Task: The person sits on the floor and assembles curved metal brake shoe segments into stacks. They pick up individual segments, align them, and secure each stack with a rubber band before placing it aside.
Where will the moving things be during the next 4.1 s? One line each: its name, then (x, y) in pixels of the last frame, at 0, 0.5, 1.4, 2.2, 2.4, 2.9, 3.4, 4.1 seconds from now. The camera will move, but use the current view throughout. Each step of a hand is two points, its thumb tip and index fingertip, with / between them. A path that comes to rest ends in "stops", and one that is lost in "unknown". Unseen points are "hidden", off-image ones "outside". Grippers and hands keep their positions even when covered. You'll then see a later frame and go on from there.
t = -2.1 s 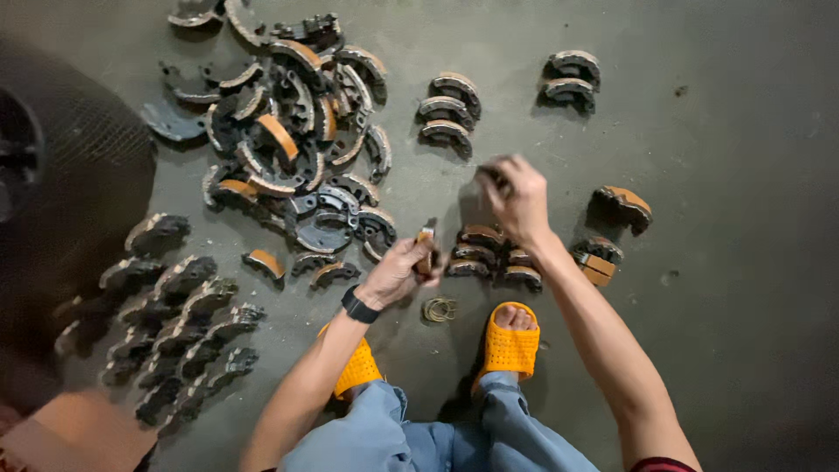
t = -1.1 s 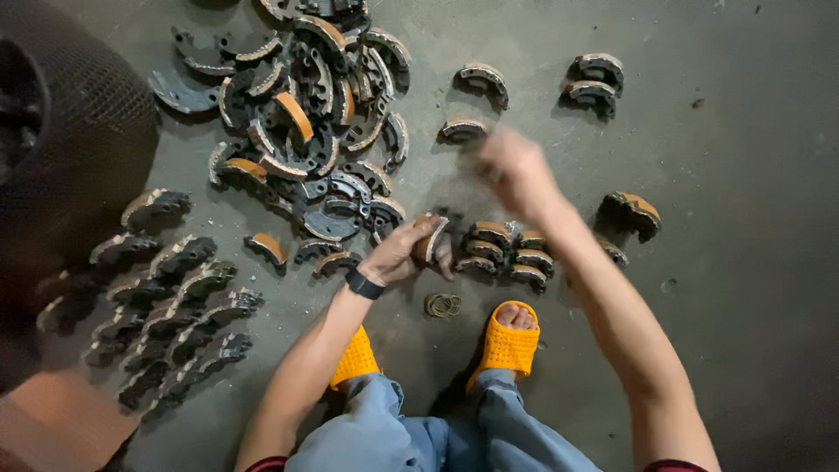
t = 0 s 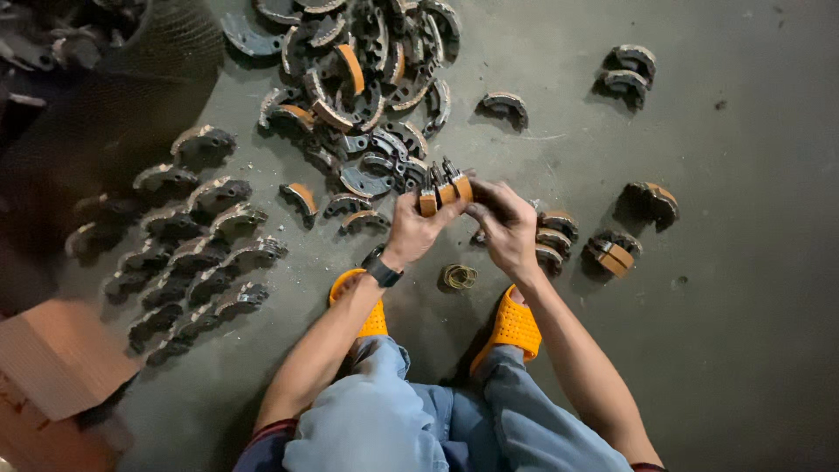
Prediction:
orange-lined brake shoe: (427, 201) (433, 211) (534, 31) stops
orange-lined brake shoe: (446, 194) (449, 206) (545, 16) stops
orange-lined brake shoe: (463, 189) (465, 202) (552, 2) (559, 4) stops
orange-lined brake shoe: (503, 105) (503, 105) (507, 105) (474, 159) (475, 170) (475, 183) (450, 174) (461, 186)
orange-lined brake shoe: (624, 84) (624, 84) (624, 84) (624, 84) (625, 78) (593, 139) (466, 177) (477, 185)
orange-lined brake shoe: (633, 58) (633, 58) (633, 58) (633, 58) (633, 58) (633, 58) (633, 58) (519, 178)
left hand: (464, 215)/(454, 217) (462, 221)/(454, 230) (494, 133)/(501, 108) (468, 151)/(484, 155) (490, 193)/(485, 196) (513, 186)/(509, 204) (482, 165)/(475, 174) (492, 173)/(495, 176)
right hand: (465, 211)/(469, 189) (463, 226)/(470, 206) (535, 48)/(558, 3) (566, 116)/(574, 103) (620, 105)/(616, 64) (592, 148)/(606, 145) (589, 124)/(595, 112) (517, 189)/(511, 162)

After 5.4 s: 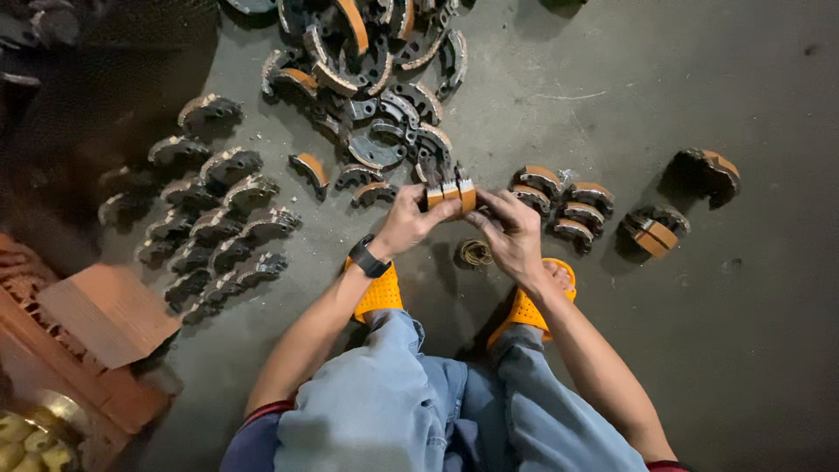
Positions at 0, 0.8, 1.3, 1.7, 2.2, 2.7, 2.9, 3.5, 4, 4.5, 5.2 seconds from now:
orange-lined brake shoe: (434, 198) (521, 94) (533, 93) stops
orange-lined brake shoe: (451, 194) (529, 77) (545, 79) stops
orange-lined brake shoe: (467, 193) (537, 64) (552, 64) stops
small brake shoe: (528, 198) (528, 198) (528, 198) (528, 198) (506, 252) (462, 295) (449, 269) (454, 239) (434, 260) (452, 227) (441, 224)
small brake shoe: (528, 198) (528, 198) (528, 198) (528, 198) (528, 198) (528, 198) (528, 198) (522, 197) (458, 257) (466, 227) (459, 222)
small brake shoe: (540, 178) (540, 178) (540, 178) (540, 178) (540, 178) (540, 178) (540, 178) (540, 178) (540, 178) (493, 197) (479, 218)
left hand: (471, 205)/(452, 219) (494, 178)/(488, 158) (461, 224)/(464, 217) (490, 231)/(489, 212) (497, 261)/(493, 245) (476, 268)/(488, 296) (461, 250)/(473, 268) (465, 235)/(463, 252) (446, 236)/(460, 252) (463, 211)/(475, 217) (473, 242)/(465, 231)
right hand: (467, 219)/(472, 198) (530, 126)/(547, 59) (617, 172)/(633, 156) (564, 283)/(564, 277) (518, 271)/(536, 256) (469, 307)/(476, 285) (509, 282)/(513, 267) (534, 216)/(531, 203) (463, 272)/(460, 266) (502, 209)/(490, 195) (483, 241)/(487, 227)

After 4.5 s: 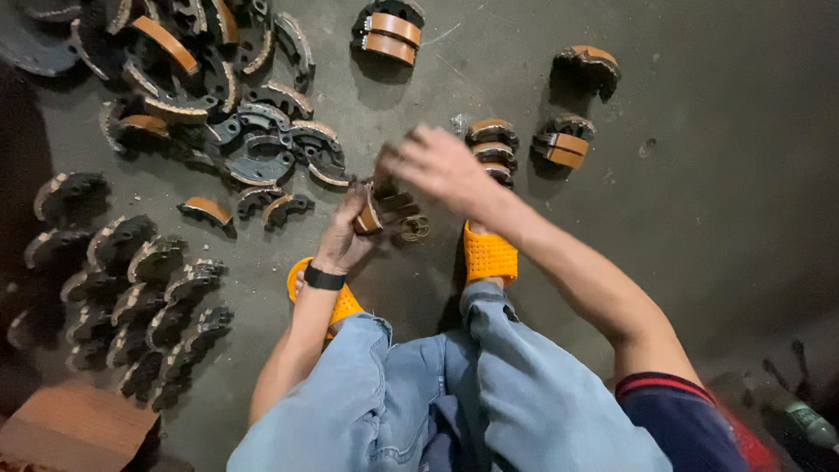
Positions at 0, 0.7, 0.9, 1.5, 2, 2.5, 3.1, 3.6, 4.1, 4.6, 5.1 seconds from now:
small brake shoe: (366, 212) (355, 214) (354, 218) (324, 244) (337, 241) (393, 208) (389, 212) (385, 212) (383, 214) stops
small brake shoe: (381, 207) (370, 205) (368, 209) (335, 235) (352, 234) (410, 204) (406, 208) (401, 209) (399, 212) stops
small brake shoe: (389, 168) (383, 194) (381, 201) (349, 227) (365, 226) (426, 201) (423, 205) (416, 204) (414, 208) (412, 210) (411, 214)
small brake shoe: (497, 173) (497, 173) (497, 173) (497, 173) (497, 173) (498, 177) (438, 205) (430, 201) (428, 205) (428, 209) (426, 213)
small brake shoe: (494, 153) (494, 153) (494, 153) (494, 153) (494, 153) (494, 153) (494, 153) (494, 153) (505, 170) (440, 206) (440, 208)
left hand: (369, 193)/(385, 194) (389, 220)/(377, 212) (391, 223)/(381, 218) (348, 247)/(343, 256) (377, 242)/(366, 235) (443, 221)/(432, 210) (427, 226)/(419, 221) (432, 223)/(421, 209) (426, 229)/(414, 213) (421, 231)/(411, 214) (424, 236)/(414, 221)
right hand: (400, 176)/(385, 167) (389, 215)/(388, 200) (383, 220)/(384, 207) (360, 249)/(359, 232) (427, 218)/(426, 203) (489, 192)/(514, 166) (437, 230)/(444, 207) (455, 201)/(455, 178) (497, 186)/(521, 165) (441, 228)/(447, 204) (442, 224)/(447, 208)

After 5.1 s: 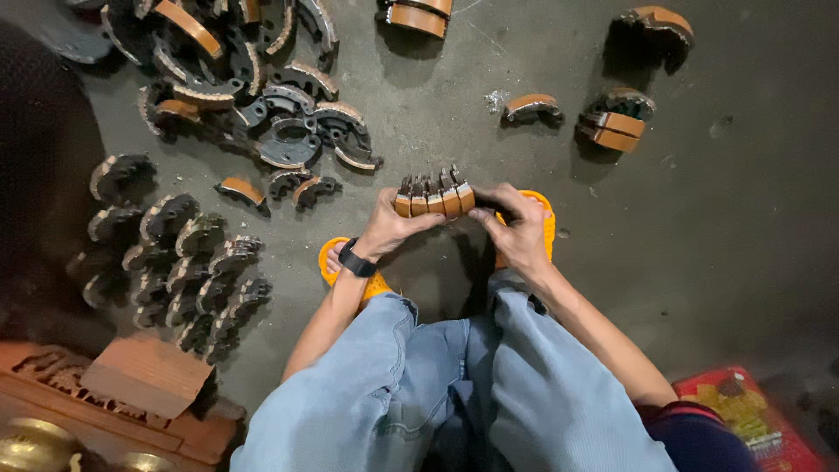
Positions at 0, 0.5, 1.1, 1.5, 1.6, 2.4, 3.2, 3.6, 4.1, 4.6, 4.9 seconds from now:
small brake shoe: (402, 203) (387, 208) (380, 193) (377, 200) (379, 203) (326, 225) (303, 243) (300, 240) (317, 225) (340, 236) (354, 223)
small brake shoe: (418, 203) (400, 210) (396, 196) (392, 201) (396, 204) (343, 223) (317, 230) (316, 229) (333, 214) (358, 230) (372, 218)
small brake shoe: (434, 202) (416, 213) (413, 197) (408, 202) (412, 205) (359, 219) (333, 218) (332, 217) (348, 202) (374, 220) (390, 210)
small brake shoe: (450, 201) (433, 215) (429, 199) (425, 202) (428, 205) (374, 214) (346, 208) (343, 209) (360, 193) (395, 202) (465, 127)
small brake shoe: (465, 195) (452, 215) (448, 196) (442, 200) (445, 201) (391, 209) (362, 198) (361, 199) (374, 183) (406, 189) (478, 113)
small brake shoe: (532, 108) (539, 121) (462, 187) (457, 194) (461, 195) (405, 204) (381, 189) (381, 190) (386, 174) (415, 176) (493, 104)
left hand: (446, 226)/(436, 210) (424, 239)/(422, 211) (413, 219)/(395, 195) (421, 225)/(408, 200) (418, 227)/(407, 206) (371, 223)/(363, 216) (325, 206)/(336, 206) (326, 204)/(336, 202) (380, 218)/(340, 205) (404, 234)/(385, 235) (406, 235)/(405, 219)
right hand: (465, 216)/(470, 199) (504, 141)/(519, 127) (458, 210)/(460, 185) (455, 221)/(459, 196) (455, 223)/(461, 195) (406, 211)/(409, 203) (371, 178)/(389, 197) (380, 178)/(388, 192) (386, 210)/(390, 182) (403, 231)/(414, 180) (458, 147)/(485, 101)

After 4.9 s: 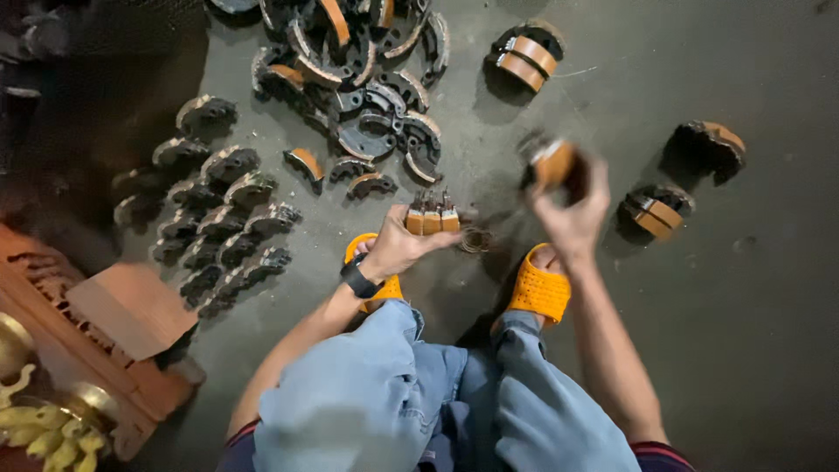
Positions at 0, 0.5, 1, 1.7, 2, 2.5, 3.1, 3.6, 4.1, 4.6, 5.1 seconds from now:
small brake shoe: (414, 220) (383, 238) (404, 217) (409, 226) (411, 228) (419, 208) (418, 209) (416, 209) (442, 212) (437, 210) (420, 219)
small brake shoe: (431, 220) (392, 238) (416, 221) (424, 216) (426, 218) (439, 214) (465, 253) (524, 208) (492, 196) (452, 188) (440, 200)
small brake shoe: (450, 219) (404, 234) (430, 226) (518, 207) (478, 223) (457, 217) (473, 239) (534, 195) (506, 179) (519, 159) (459, 178)
small brake shoe: (544, 168) (658, 3) hidden hidden hidden hidden (656, 3) stops
small brake shoe: (558, 160) outside hidden hidden hidden hidden outside stops
small brake shoe: (572, 157) outside hidden hidden hidden hidden outside outside outside hidden hidden
left hand: (457, 245)/(460, 231) (386, 226)/(420, 228) (433, 207)/(437, 229) (422, 208)/(446, 213) (421, 211)/(447, 208) (442, 224)/(457, 209) (481, 245)/(483, 257) (432, 223)/(435, 219) (448, 171)/(461, 194) (432, 188)/(452, 183) (399, 191)/(428, 186)
right hand: (524, 184)/(562, 153) (651, 24)/outside (443, 265)/(464, 225) (514, 239)/(533, 205) (472, 260)/(498, 224) (465, 237)/(462, 217) (458, 275)/(475, 237) (519, 223)/(537, 195) (479, 207)/(513, 179) (522, 177)/(529, 161) (472, 195)/(475, 185)

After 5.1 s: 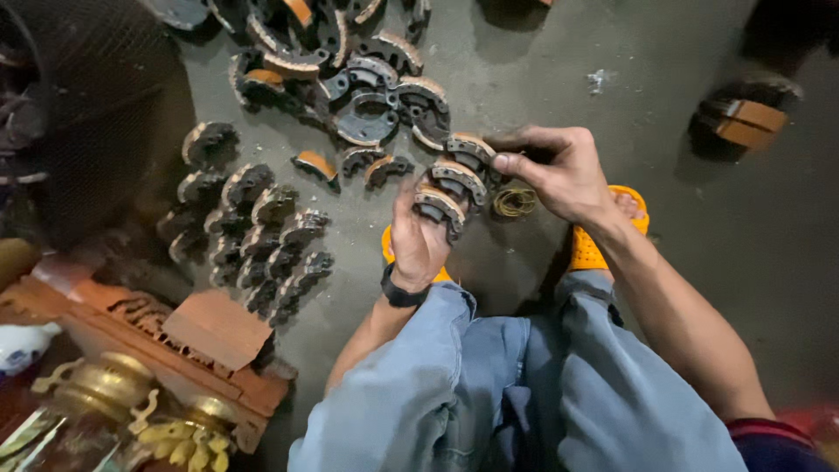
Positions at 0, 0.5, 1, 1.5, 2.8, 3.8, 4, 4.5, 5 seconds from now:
small brake shoe: (439, 206) (440, 208) (440, 205) (440, 204) (498, 135) (494, 133) (497, 131) (488, 140) (484, 147)
small brake shoe: (458, 178) (455, 182) (454, 179) (454, 177) (513, 107) (514, 106) (515, 104) (508, 113) (502, 124)
small brake shoe: (472, 149) (470, 154) (471, 153) (471, 153) (538, 77) (541, 78) (541, 76) (533, 87) (525, 101)
small brake shoe: hidden hidden hidden hidden outside (600, 21) (603, 34) (622, 31) (558, 76)
left hand: (409, 181)/(440, 165) (368, 198)/(440, 167) (370, 191)/(441, 164) (369, 186)/(443, 159) (430, 102)/(508, 77) (420, 86)/(539, 51) (423, 80)/(524, 57) (417, 91)/(500, 90) (417, 107)/(506, 93)
right hand: (491, 167)/(492, 154) (494, 165)/(487, 160) (499, 160)/(487, 158) (500, 163)/(488, 161) outside (592, 63)/(616, 20) (595, 80)/(617, 8) (595, 66)/(614, 18) (565, 113)/(603, 32)

